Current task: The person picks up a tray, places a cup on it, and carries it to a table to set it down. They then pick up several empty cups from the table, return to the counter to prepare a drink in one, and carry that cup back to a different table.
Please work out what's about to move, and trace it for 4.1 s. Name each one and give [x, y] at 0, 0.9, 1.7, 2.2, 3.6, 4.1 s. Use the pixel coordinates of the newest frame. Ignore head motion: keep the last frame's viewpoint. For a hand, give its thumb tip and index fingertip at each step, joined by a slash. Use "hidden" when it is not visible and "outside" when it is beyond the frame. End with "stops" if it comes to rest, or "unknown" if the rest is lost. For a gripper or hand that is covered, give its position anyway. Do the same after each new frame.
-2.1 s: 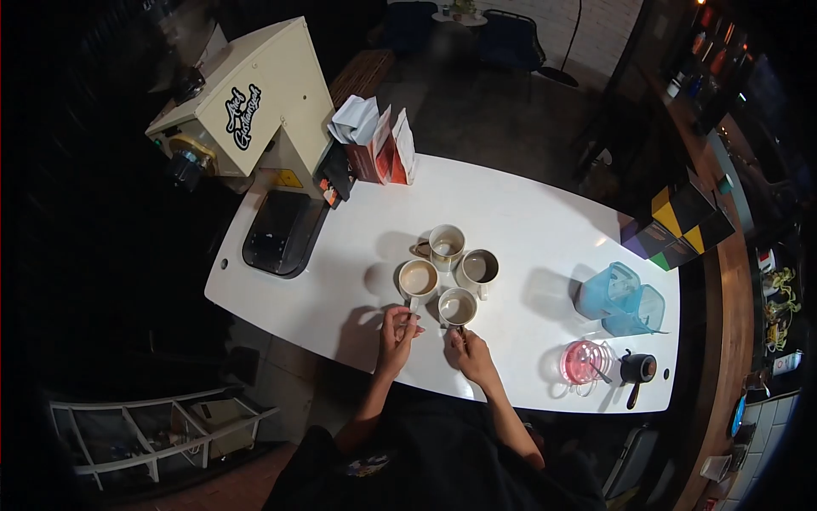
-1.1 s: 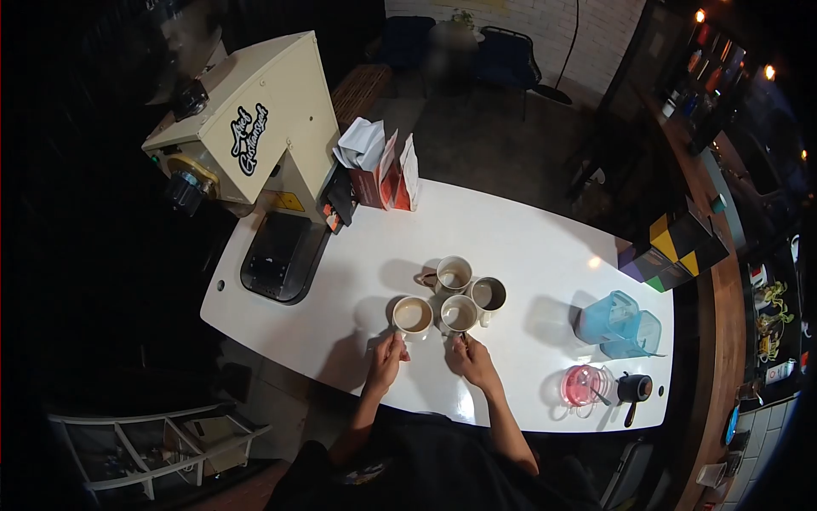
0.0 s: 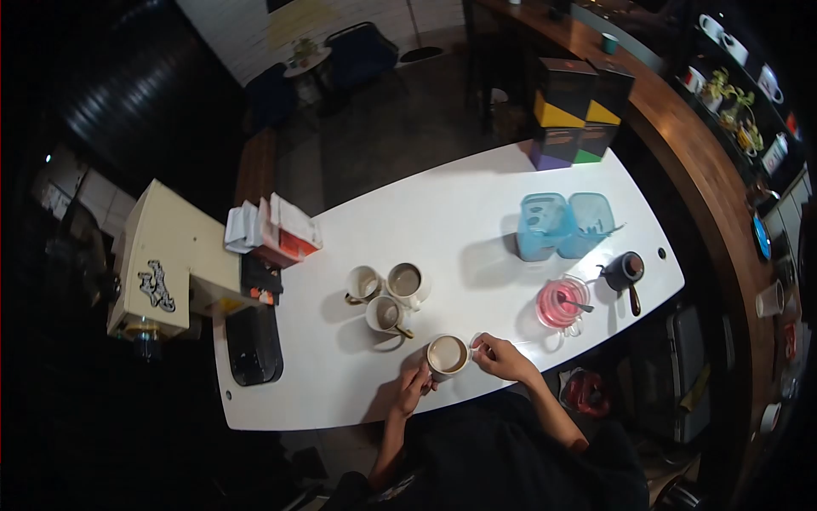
wide white mug: [447, 356] [504, 310] [505, 307] [503, 310] [532, 289] [533, 304]
glass pitcher with spoon: [562, 304] [562, 304] [562, 304] [562, 303] [570, 308] [586, 308]
left hand: [424, 359]/[428, 380] [490, 320]/[494, 339] [492, 319]/[489, 328] [486, 320]/[485, 331] [517, 297]/[516, 311] [516, 313]/[512, 325]
right hand: [476, 351]/[477, 346] [563, 352]/[566, 362] [580, 316]/[572, 326] [581, 300]/[573, 324] [589, 299]/[597, 316] [598, 299]/[614, 310]

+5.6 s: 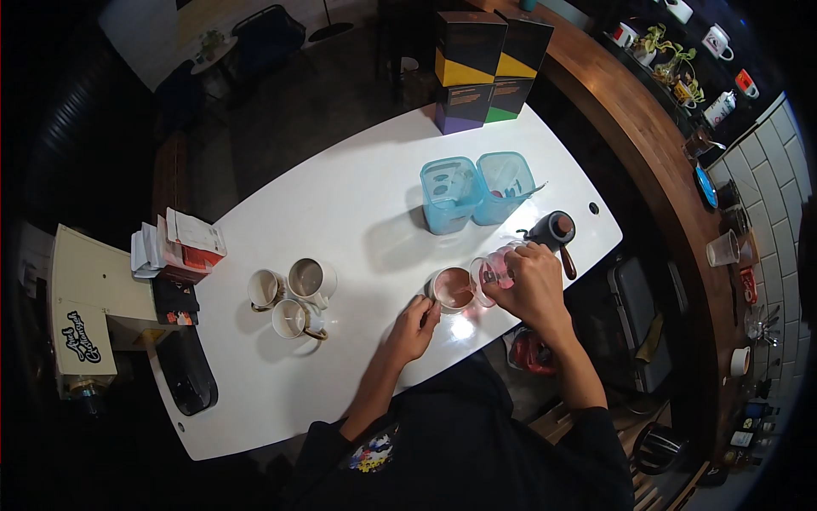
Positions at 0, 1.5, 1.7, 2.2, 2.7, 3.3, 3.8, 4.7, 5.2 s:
glass pitcher with spoon: [495, 273] [488, 276] [487, 274] [497, 285] [517, 282] [500, 273] [494, 269] stops
left hand: [438, 305]/[433, 315] [437, 303]/[434, 314] [437, 304]/[434, 314] [437, 304]/[433, 314] [435, 305]/[435, 315] [422, 287]/[422, 293] [420, 315]/[413, 315] [438, 510]/[430, 503] outside
right hand: [491, 284]/[506, 265] [487, 283]/[500, 271] [484, 282]/[500, 270] [499, 275]/[518, 272] [536, 269]/[547, 289] [522, 262]/[533, 283] [515, 258]/[529, 270] [417, 461]/[426, 459] outside

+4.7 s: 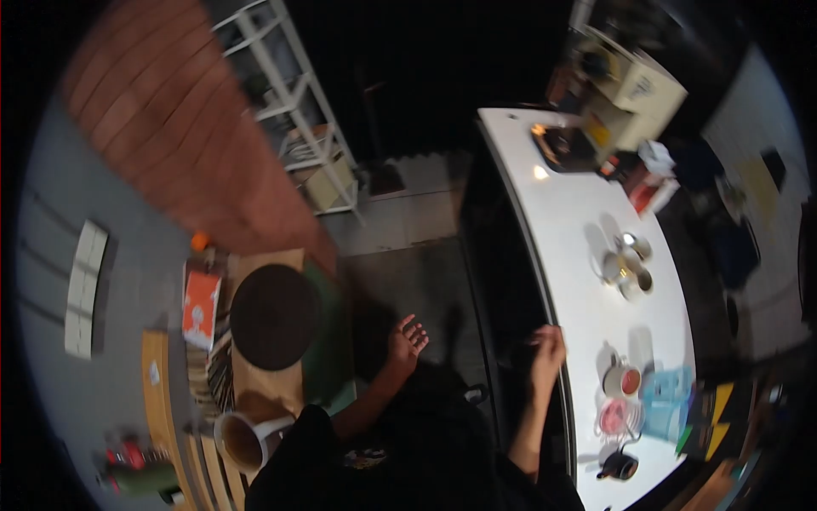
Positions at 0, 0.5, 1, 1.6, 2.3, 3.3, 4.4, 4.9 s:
wide white mug: [622, 381] [622, 381] [622, 381] [622, 381] [622, 381] [626, 366] [468, 139] [453, 101]
round dark brown tray: [276, 317] [276, 317] [276, 315] [411, 310] [533, 343] [499, 331] [459, 169] [447, 96]
left hand: [404, 317]/[412, 312] [291, 365]/[302, 359] [286, 381]/[298, 375] [331, 321]/[357, 316] [482, 312]/[498, 318] [433, 328]/[436, 321] [398, 168]/[409, 167] [389, 117]/[393, 116]
right hand: [550, 324]/[537, 331] [328, 316]/[328, 319] [317, 316]/[318, 314] [479, 320]/[471, 318] [614, 395]/[621, 394] [619, 369]/[647, 356] [463, 146]/[475, 118] [501, 84]/[507, 88]

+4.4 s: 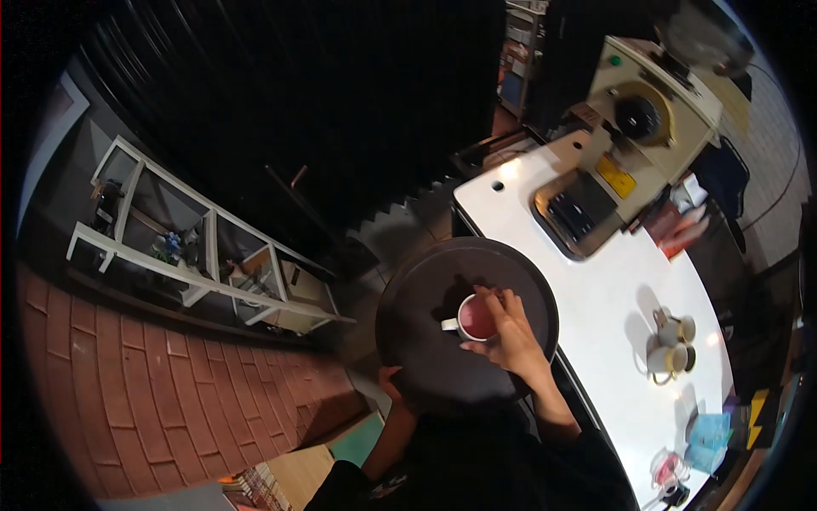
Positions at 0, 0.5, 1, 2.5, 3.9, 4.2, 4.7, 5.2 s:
wide white mug: [477, 318] [414, 203] [434, 160] [544, 107] [687, 155] [706, 178] [739, 212] [759, 241]
round dark brown tray: [466, 326] [401, 182] [425, 130] [554, 80] [698, 131] [716, 155] [748, 192] [769, 222]
left hand: [391, 364]/[402, 355] [337, 257]/[342, 253] [363, 157]/[375, 154] [532, 79]/[532, 87] [681, 127]/[681, 132] [700, 147]/[700, 151] [736, 185]/[736, 191] [759, 208]/[759, 216]
right hand: [477, 342]/[481, 287] [479, 157]/[484, 153] [490, 150]/[489, 162] [571, 122]/[561, 127] [701, 173]/[696, 174] [718, 197]/[714, 199] [749, 228]/[743, 226] [765, 261]/[761, 259]

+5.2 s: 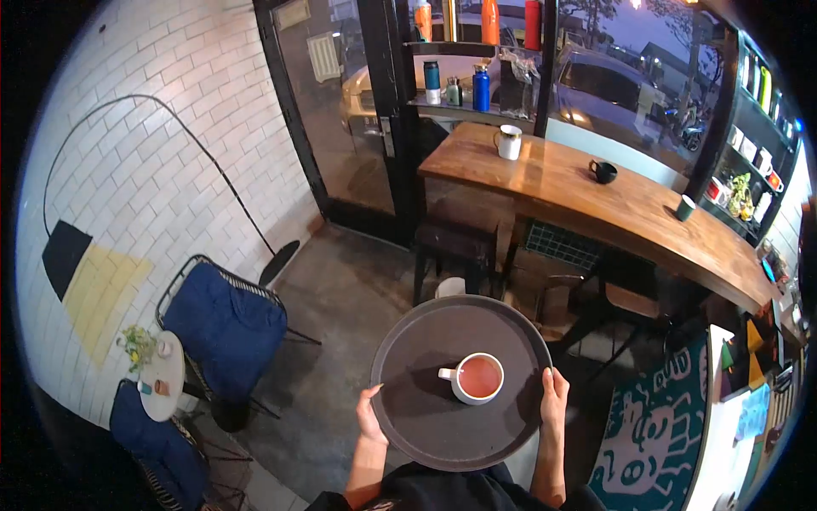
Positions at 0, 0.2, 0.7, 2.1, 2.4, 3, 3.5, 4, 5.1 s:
wide white mug: [477, 379] [470, 327] [453, 235] [457, 191] [460, 186] [461, 184] [463, 188] [463, 185] [518, 156]
round dark brown tray: [461, 382] [457, 326] [445, 236] [450, 192] stops
tall white mug with gold trim and handle: [509, 142] [509, 142] [509, 142] [509, 142] [512, 148] [540, 163] [570, 177] stops
left hand: [372, 384]/[393, 377] [364, 337]/[389, 326] [372, 252]/[387, 248] [393, 196]/[401, 191] [399, 189]/[403, 191] [401, 188]/[404, 190] [398, 191]/[405, 193] [402, 193]/[412, 190] [399, 188]/[414, 190]
right hand: [547, 364]/[540, 377] [538, 312]/[529, 322] [512, 228]/[510, 223] [503, 159]/[524, 141] [507, 156]/[522, 146] [534, 170]/[546, 160] [564, 180]/[591, 172] [463, 170]/[478, 147] [509, 152]/[530, 148]

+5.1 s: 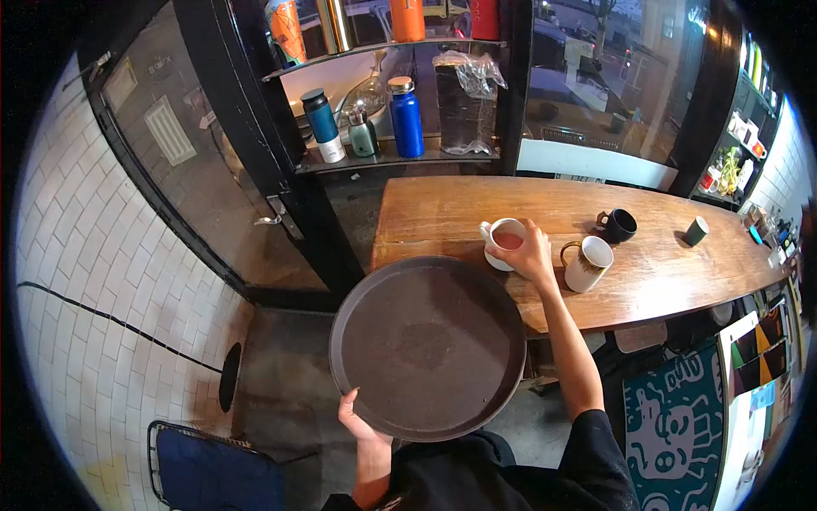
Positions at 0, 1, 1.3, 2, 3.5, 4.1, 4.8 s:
round dark brown tray: [428, 349] [431, 347] [429, 346] [430, 346] [414, 455] [384, 502] [423, 487]
tall white mug with gold trim and handle: [588, 264] [588, 264] [589, 264] [586, 274] [432, 453] [387, 500] [421, 409]
left hand: [350, 388]/[369, 366] [352, 386]/[368, 367] [354, 387]/[367, 365] [355, 388]/[367, 368] outside/[380, 494] outside outside
right hand: [492, 245]/[519, 221] [542, 268]/[571, 251] [538, 256]/[552, 246] [578, 288]/[577, 294] [457, 455]/[464, 457] [411, 501]/[414, 500] [432, 411]/[444, 418]

